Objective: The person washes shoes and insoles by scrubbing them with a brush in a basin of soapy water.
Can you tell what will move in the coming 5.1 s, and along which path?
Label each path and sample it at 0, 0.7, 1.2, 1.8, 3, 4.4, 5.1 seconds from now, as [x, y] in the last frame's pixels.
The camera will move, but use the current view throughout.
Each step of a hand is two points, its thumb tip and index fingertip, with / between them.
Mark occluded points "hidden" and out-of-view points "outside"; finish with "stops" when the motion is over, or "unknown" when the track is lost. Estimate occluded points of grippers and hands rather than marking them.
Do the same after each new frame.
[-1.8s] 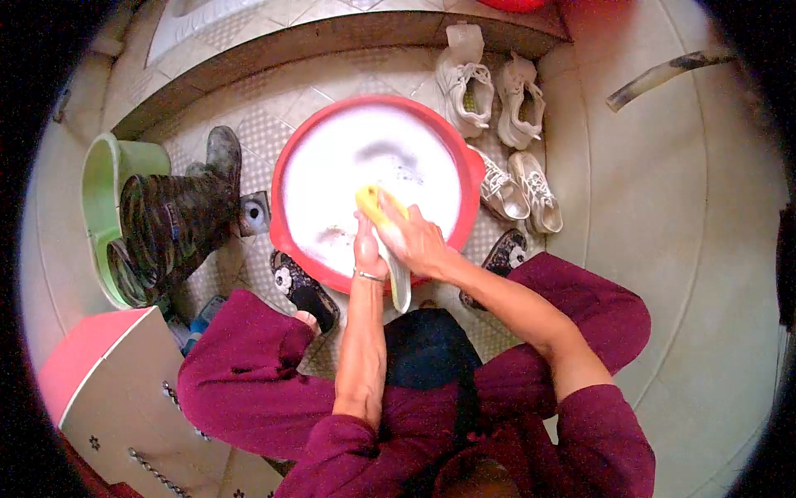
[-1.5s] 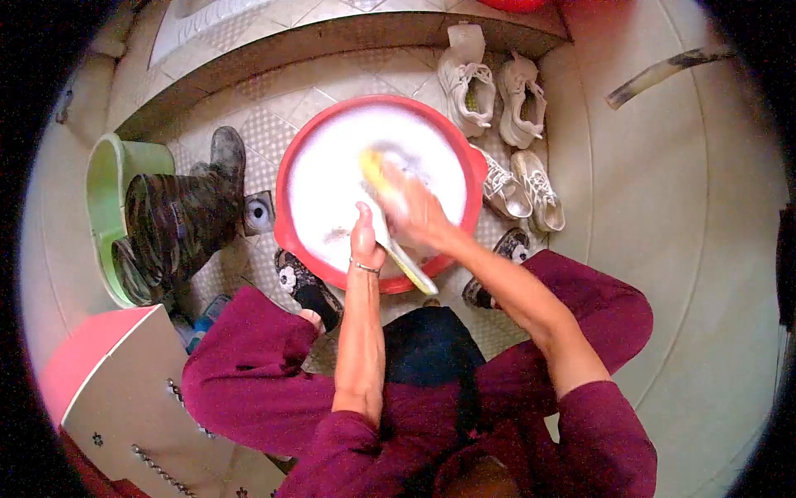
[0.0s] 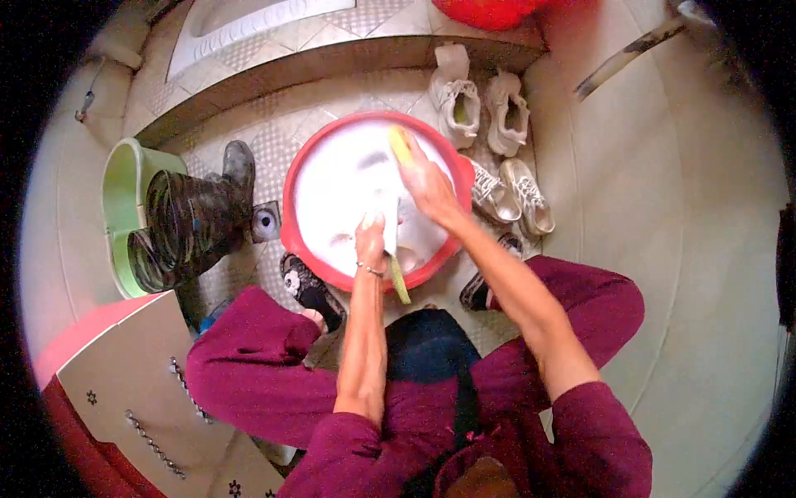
yellow scrub brush: [402, 148] [370, 207] [387, 176] [421, 188] [471, 189] [468, 182] [472, 147]
white insole with green underside: [393, 243] [385, 257] [394, 240] [408, 235] [460, 212] [454, 203] [457, 196]
left hand: [383, 212]/[389, 206] [356, 214]/[355, 201] [370, 214]/[374, 209] [393, 211]/[391, 201] [460, 206]/[460, 197] [460, 206]/[459, 205] [465, 201]/[461, 204]
right hand: [396, 169]/[395, 141] [377, 238]/[378, 200] [385, 196]/[385, 166] [420, 203]/[431, 177] [470, 214]/[473, 183] [467, 207]/[473, 178] [472, 162]/[476, 141]

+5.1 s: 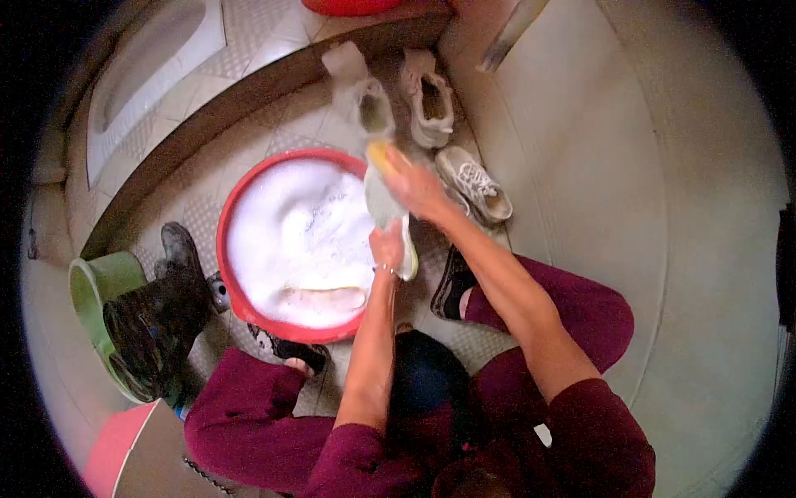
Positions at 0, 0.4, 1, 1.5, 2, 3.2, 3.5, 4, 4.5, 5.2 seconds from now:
yellow scrub brush: [386, 162] [380, 162] [402, 193] [392, 161] [383, 174] [399, 152] [399, 196] [402, 199] [404, 201] [409, 208]
white insole with green underside: [389, 217] [392, 224] [395, 231] [391, 224] [399, 231] [400, 224] [392, 228] [398, 237] [404, 239] [407, 245]
left hand: [399, 221]/[396, 223] [404, 230]/[397, 227] [403, 234]/[396, 226] [401, 241]/[397, 239] [400, 229]/[398, 225] [402, 220]/[400, 213] [400, 230]/[394, 221] [393, 214]/[388, 206] stops
right hand: [389, 181]/[390, 152] [380, 183]/[385, 152] [401, 220]/[402, 184] [394, 185]/[404, 154] [388, 200]/[377, 173] [395, 183]/[396, 149] [403, 225]/[405, 191] [404, 229]/[404, 194] [406, 229]/[412, 194] [413, 238]/[417, 203]

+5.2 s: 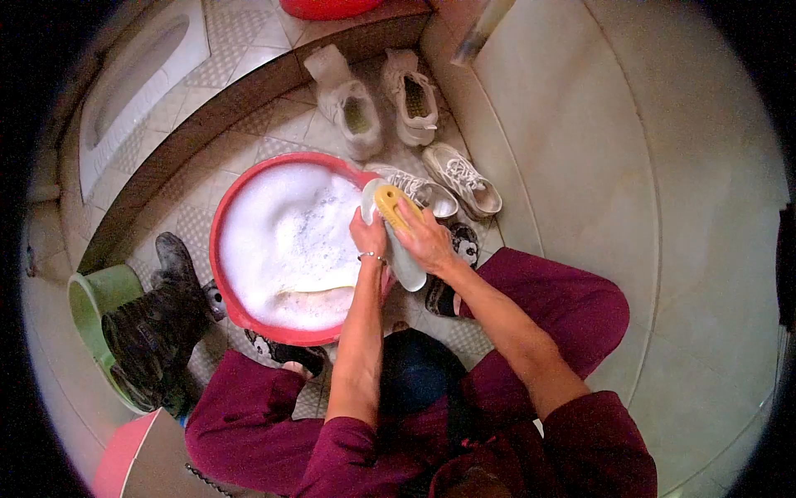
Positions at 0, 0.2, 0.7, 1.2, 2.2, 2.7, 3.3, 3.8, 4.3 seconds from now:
yellow scrub brush: [396, 205] [383, 181] [372, 164] [382, 125] [378, 217] [385, 185] [388, 192] [381, 194] [372, 181]
white insole with green underside: [397, 243] [398, 245] [398, 235] [384, 203] [386, 185] [377, 199] [390, 214] [397, 238] [402, 242]
left hand: [377, 210]/[373, 204] [380, 207]/[377, 198] [381, 209]/[377, 197] [370, 200]/[364, 192] [360, 228]/[368, 217] [367, 228]/[368, 225] [391, 224]/[385, 214] stops
right hand: [401, 235]/[404, 201] [382, 210]/[384, 176] [375, 191]/[372, 158] [383, 153]/[392, 120] [382, 243]/[379, 208] [385, 211]/[388, 176] [394, 220]/[393, 187] [383, 223]/[380, 187] [375, 226]/[369, 195]

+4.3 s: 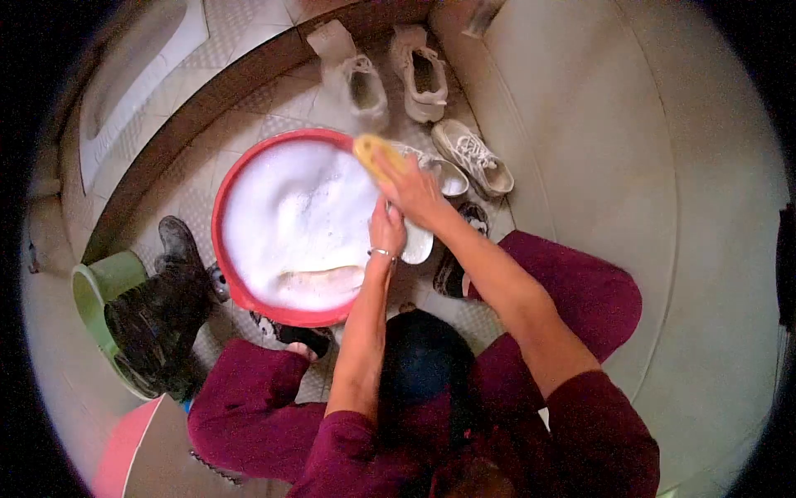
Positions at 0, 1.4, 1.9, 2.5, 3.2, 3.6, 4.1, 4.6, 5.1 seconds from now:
yellow scrub brush: [378, 158] [384, 141] [376, 153] [396, 172] [394, 156] [391, 156] [402, 120] [338, 205] [342, 192]
white insole with green underside: [409, 222] [400, 201] [404, 216] [395, 206] [398, 200] [397, 198] [386, 203] [340, 234] [328, 237]
left hand: [398, 207]/[389, 196] [398, 206]/[397, 199] [394, 205]/[395, 196] [389, 205]/[391, 202] [391, 206]/[392, 204] [389, 198]/[393, 195] [378, 209]/[382, 205] [334, 222]/[325, 214] [331, 237]/[329, 223]
right hand: [381, 204]/[375, 172] [384, 164]/[388, 131] [380, 182]/[376, 146] [396, 195]/[399, 166] [396, 182]/[407, 144] [394, 182]/[406, 143] [407, 140]/[423, 111] [341, 227]/[335, 195] [350, 214]/[354, 183]

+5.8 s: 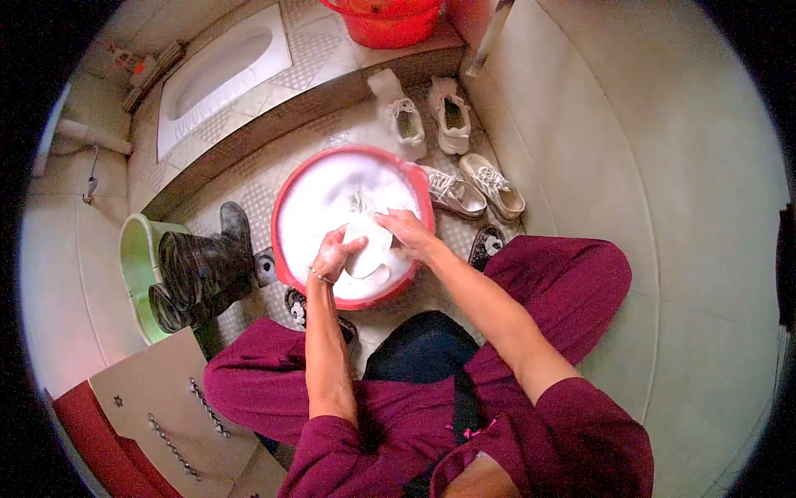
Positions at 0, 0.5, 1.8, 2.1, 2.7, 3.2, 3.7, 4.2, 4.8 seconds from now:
yellow scrub brush: [392, 223] [394, 240] [379, 204] [378, 192] [431, 188] [428, 182] [420, 184] [414, 164] [425, 177]
white insole with green underside: [367, 243] [373, 209] [342, 246] [351, 225] [396, 183] stops
left hand: [366, 242]/[366, 226] [351, 250]/[353, 240] [345, 244]/[341, 244] [346, 215]/[346, 212] [408, 178]/[409, 184] [408, 177]/[410, 181] [413, 180]/[417, 185] [417, 188]/[413, 196] [410, 179]/[410, 183]
right hand: [376, 217]/[368, 217] [386, 202]/[375, 200] [372, 214]/[383, 182] [372, 205]/[375, 177] [431, 202]/[432, 175] [425, 193]/[427, 169] [421, 194]/[422, 170] [414, 178]/[416, 154] [422, 186]/[430, 166]

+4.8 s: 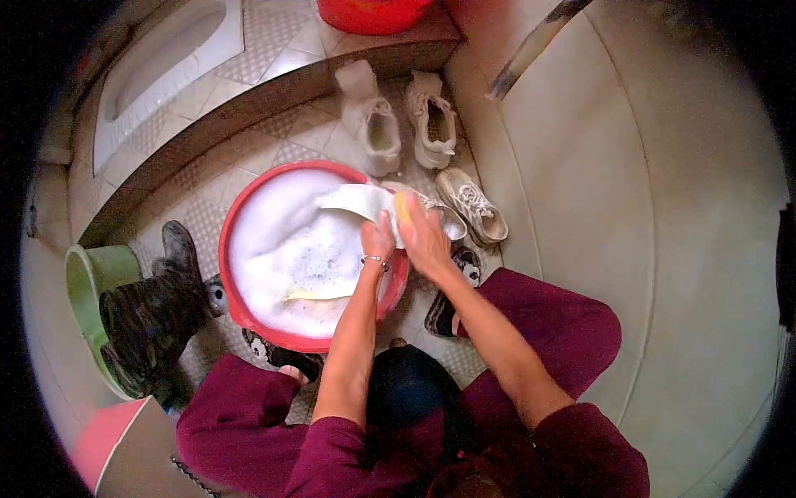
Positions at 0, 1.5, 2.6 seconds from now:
yellow scrub brush: [404, 210] [363, 238] [335, 274]
white insole with green underside: [364, 200] [370, 133] [370, 133]
left hand: [385, 209]/[383, 210] [340, 267]/[325, 243] [271, 244]/[275, 256]
right hand: [402, 224]/[411, 197] [361, 259]/[371, 225] [334, 261]/[322, 260]

